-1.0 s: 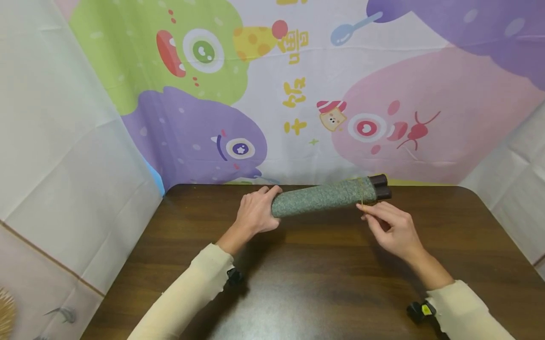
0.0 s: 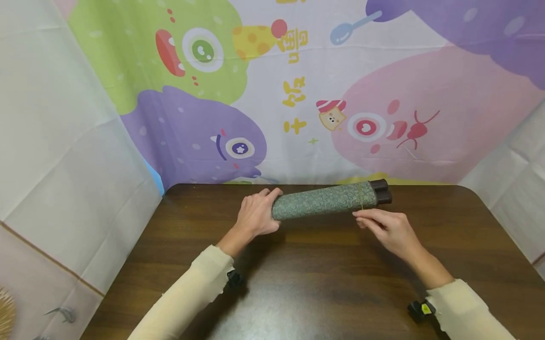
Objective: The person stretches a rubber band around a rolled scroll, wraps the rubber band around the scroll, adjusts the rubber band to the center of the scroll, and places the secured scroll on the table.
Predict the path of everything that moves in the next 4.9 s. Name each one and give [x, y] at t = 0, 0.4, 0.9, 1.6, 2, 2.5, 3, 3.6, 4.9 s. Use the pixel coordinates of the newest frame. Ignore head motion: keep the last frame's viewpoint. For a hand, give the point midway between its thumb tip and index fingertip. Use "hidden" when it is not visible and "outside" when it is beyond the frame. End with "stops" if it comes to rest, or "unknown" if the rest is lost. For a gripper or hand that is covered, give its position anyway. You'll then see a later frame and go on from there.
thin yellow rubber band: [362, 200] [363, 200] [365, 202] [363, 206] [361, 206] [364, 209] [363, 209] [366, 200] [373, 204]
right hand: [350, 214] [351, 216] [357, 212] [359, 220] [356, 229] [361, 236] [350, 235] [357, 216] [369, 204]

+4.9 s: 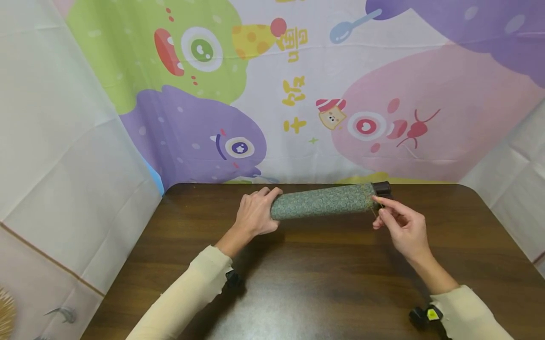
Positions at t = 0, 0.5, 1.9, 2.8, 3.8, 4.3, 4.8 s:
right hand: [369, 204] [373, 203] [385, 207] [388, 200] [384, 199] [384, 201] [387, 206]

